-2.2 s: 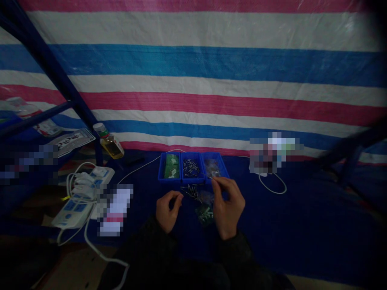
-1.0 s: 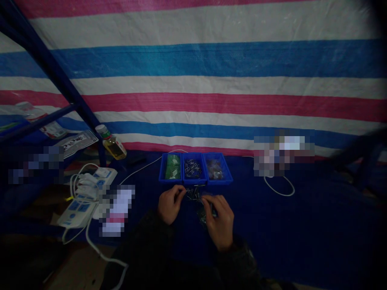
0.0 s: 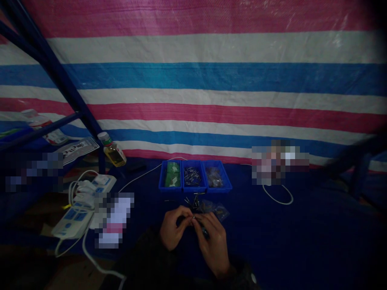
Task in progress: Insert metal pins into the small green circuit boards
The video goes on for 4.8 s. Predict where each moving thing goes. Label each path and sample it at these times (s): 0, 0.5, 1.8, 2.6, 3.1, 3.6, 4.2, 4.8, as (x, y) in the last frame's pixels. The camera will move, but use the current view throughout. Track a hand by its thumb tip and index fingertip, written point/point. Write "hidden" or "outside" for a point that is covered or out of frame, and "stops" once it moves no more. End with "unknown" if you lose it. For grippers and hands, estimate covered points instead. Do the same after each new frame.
left hand: (193, 216)/(194, 220) (189, 215)/(190, 211) (194, 218)/(195, 225) stops
right hand: (196, 221)/(189, 218) (197, 219)/(194, 223) (200, 218)/(196, 223) (200, 220)/(197, 217) (201, 218)/(198, 225) (201, 218)/(195, 223) (201, 219)/(195, 221) (201, 220)/(197, 218)

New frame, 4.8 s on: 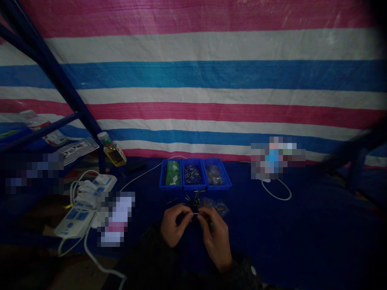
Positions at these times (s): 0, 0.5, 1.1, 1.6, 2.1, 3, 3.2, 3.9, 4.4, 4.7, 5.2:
right hand: (202, 216)/(197, 214) (201, 216)/(197, 215) (201, 217)/(197, 215) (203, 214)/(199, 220) (204, 214)/(200, 219) (201, 217)/(195, 219) (201, 217)/(194, 219) (204, 214)/(200, 221) (203, 214)/(199, 215) (203, 215)/(197, 218) (200, 215)/(197, 222)

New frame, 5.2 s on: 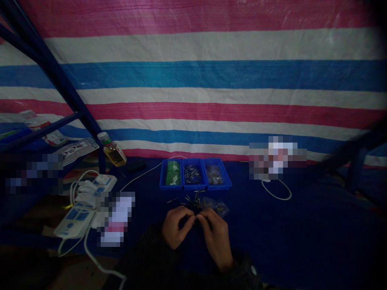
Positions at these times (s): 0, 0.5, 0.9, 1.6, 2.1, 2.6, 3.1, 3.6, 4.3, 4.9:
small metal pin: (197, 216) (194, 213) (203, 181) hidden hidden hidden hidden hidden hidden hidden
small metal pin: hidden hidden hidden (194, 203) (188, 209) (191, 213) (199, 210) (197, 209) (190, 210) (194, 214)
left hand: (195, 217)/(195, 224) (192, 213)/(193, 221) (172, 198)/(173, 199) (174, 200)/(177, 203) (183, 209)/(186, 210) (189, 211)/(190, 212) (180, 206)/(181, 200) (184, 209)/(177, 195) (184, 209)/(186, 209) (191, 214)/(192, 217)
right hand: (200, 215)/(197, 222) (200, 216)/(195, 216) (208, 185)/(205, 184) (200, 206)/(195, 205) (193, 216)/(188, 212) (194, 216)/(187, 215) (203, 214)/(197, 212) (200, 214)/(195, 215) (196, 215)/(191, 215) (197, 216)/(190, 208)

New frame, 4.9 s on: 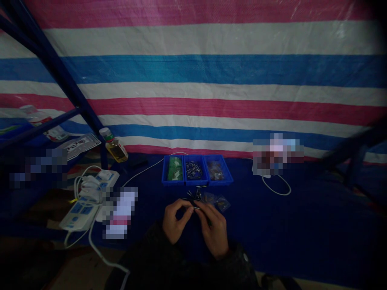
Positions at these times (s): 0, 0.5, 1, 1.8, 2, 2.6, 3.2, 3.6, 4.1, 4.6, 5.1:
left hand: (193, 208)/(195, 210) (193, 206)/(195, 211) (193, 207)/(195, 213) (193, 204)/(194, 212) (193, 204)/(194, 213) (193, 205)/(194, 213) (193, 208)/(192, 220) (192, 206)/(191, 218) stops
right hand: (199, 210)/(192, 202) (199, 206)/(194, 209) (201, 210)/(195, 207) (201, 207)/(195, 208) (201, 205)/(196, 209) (199, 207)/(194, 211) (200, 210)/(196, 217) (198, 210)/(192, 212) (198, 209)/(196, 218) (201, 209)/(194, 212) (201, 210)/(195, 211)

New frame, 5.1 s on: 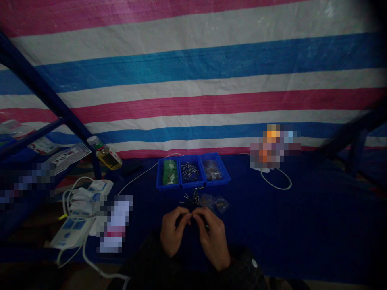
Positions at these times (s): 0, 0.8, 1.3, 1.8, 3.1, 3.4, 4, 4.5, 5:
small metal pin: (192, 213) (192, 214) (192, 214) (192, 215) (193, 215) (191, 215) (195, 176) hidden hidden
small metal pin: hidden hidden hidden hidden hidden hidden hidden (198, 204) (189, 209)
left hand: (190, 214)/(191, 223) (191, 213)/(191, 222) (190, 214)/(191, 222) (190, 213)/(191, 222) (188, 213)/(190, 224) (186, 212)/(189, 223) (177, 203)/(178, 199) (178, 204)/(182, 206) (186, 210)/(189, 211)
right hand: (198, 216)/(191, 218) (197, 215)/(192, 214) (197, 214)/(194, 222) (197, 214)/(194, 222) (198, 213)/(197, 228) (199, 216)/(193, 217) (200, 177)/(198, 171) (205, 204)/(200, 203) (192, 213)/(186, 211)

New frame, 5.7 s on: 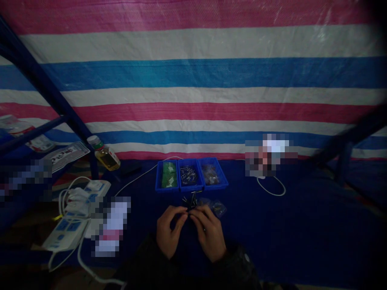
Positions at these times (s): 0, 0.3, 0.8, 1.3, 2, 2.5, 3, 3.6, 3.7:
left hand: (185, 214)/(187, 211) (183, 213)/(185, 215) (188, 216)/(190, 219) (187, 215)/(189, 223) (187, 216)/(189, 227) stops
right hand: (195, 216)/(187, 213) (194, 216)/(188, 213) (195, 217)/(189, 213) (195, 218)/(189, 218) (196, 217)/(191, 222) (197, 217)/(191, 222) (197, 218)/(191, 222) (196, 218)/(192, 223) (196, 218)/(192, 219)

